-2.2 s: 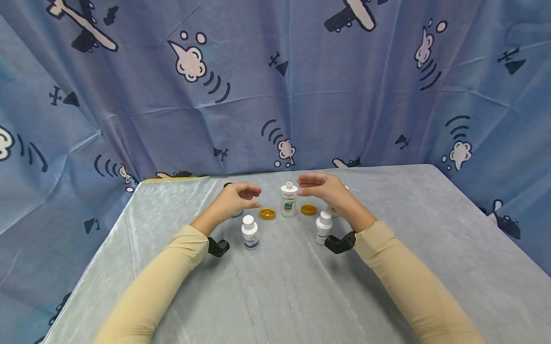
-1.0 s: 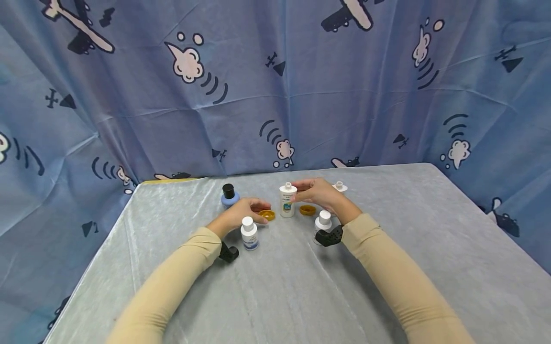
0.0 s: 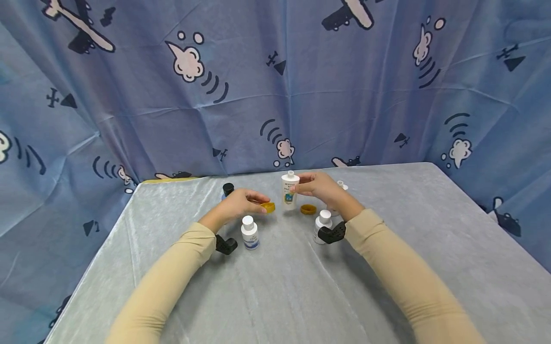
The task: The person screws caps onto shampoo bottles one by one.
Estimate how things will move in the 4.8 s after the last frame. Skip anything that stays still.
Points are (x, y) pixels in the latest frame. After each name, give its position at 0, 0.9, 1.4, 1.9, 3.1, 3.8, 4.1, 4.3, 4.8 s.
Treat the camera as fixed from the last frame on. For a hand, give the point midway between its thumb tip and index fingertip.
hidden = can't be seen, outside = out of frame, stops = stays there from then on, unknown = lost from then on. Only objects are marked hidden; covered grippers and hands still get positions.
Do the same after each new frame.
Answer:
white shampoo bottle with teal label: (290, 191) (293, 196) (303, 214) (310, 227) (317, 228) (313, 237) (312, 240) stops
gold bottle cap: (268, 206) (270, 197) (276, 208) (281, 213) (288, 210) (287, 214) (289, 217) (290, 219) (292, 223)
left hand: (278, 206) (280, 196) (286, 209) (290, 212) (296, 210) (295, 211) (296, 214) (297, 215) (300, 219)
right hand: (299, 183) (301, 191) (309, 204) (313, 215) (318, 216) (313, 227) (310, 230) (309, 231) (309, 234)

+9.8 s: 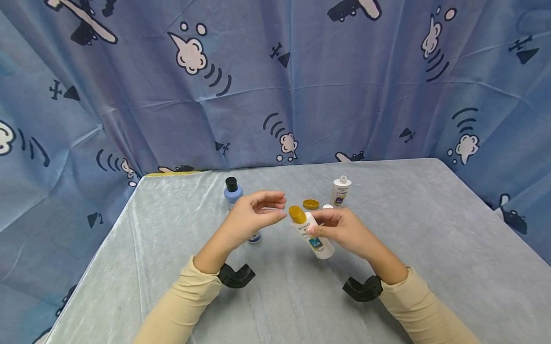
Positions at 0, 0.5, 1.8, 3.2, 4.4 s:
left hand: (296, 205) (305, 213) (305, 217) stops

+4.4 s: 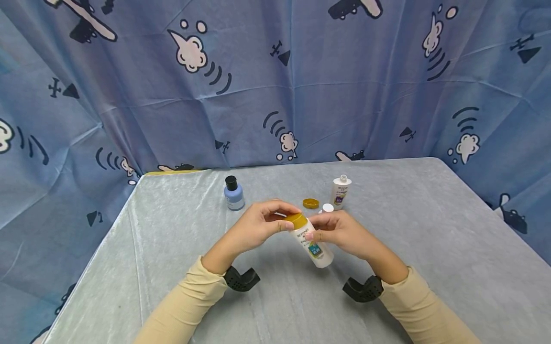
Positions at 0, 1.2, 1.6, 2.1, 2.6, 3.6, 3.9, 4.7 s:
gold bottle cap: (296, 221) (295, 210) (295, 210) (299, 212) (297, 209) (299, 214) stops

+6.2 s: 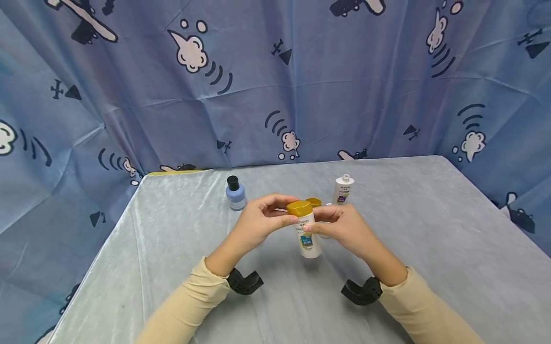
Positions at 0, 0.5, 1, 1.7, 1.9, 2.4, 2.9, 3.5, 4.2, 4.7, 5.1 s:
white shampoo bottle with teal label: (307, 235) (290, 206) (279, 191) (276, 197) (277, 197) (286, 196) stops
gold bottle cap: (300, 207) (285, 180) (278, 168) (275, 178) stops
left hand: (307, 210) (294, 182) (287, 171) (285, 179) (285, 179) (286, 175) (310, 175) (328, 186) (330, 199) (326, 202) (326, 205)
right hand: (311, 220) (296, 191) (288, 178) (286, 186) (287, 186) (291, 184) (311, 166) (353, 159) (357, 181) (351, 188) (350, 190)

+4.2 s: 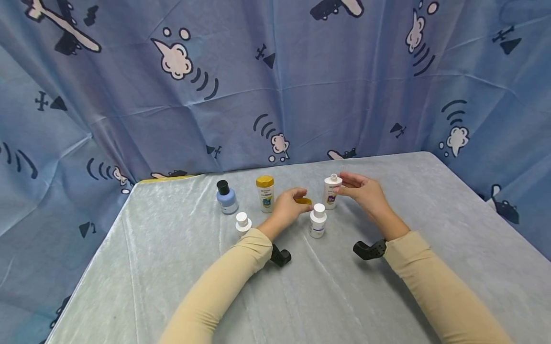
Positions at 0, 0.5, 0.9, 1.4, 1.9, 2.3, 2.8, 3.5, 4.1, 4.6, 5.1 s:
white shampoo bottle with purple label: (331, 192) (332, 192) (331, 192) (335, 185) (336, 175) (324, 182) (311, 197) (312, 222) (308, 231) (306, 234) (306, 238)
gold bottle cap: (304, 203) (304, 204) (305, 205) (301, 196) (297, 190) (289, 194) (276, 200) (274, 210) (274, 215) (276, 219) (279, 224)
left hand: (319, 198) (316, 202) (316, 205) (313, 197) (308, 189) (299, 192) (287, 199) (284, 209) (284, 211) (286, 216) (289, 220)
right hand: (345, 180) (339, 187) (338, 189) (343, 183) (343, 173) (330, 177) (316, 195) (316, 216) (311, 224) (308, 228) (306, 234)

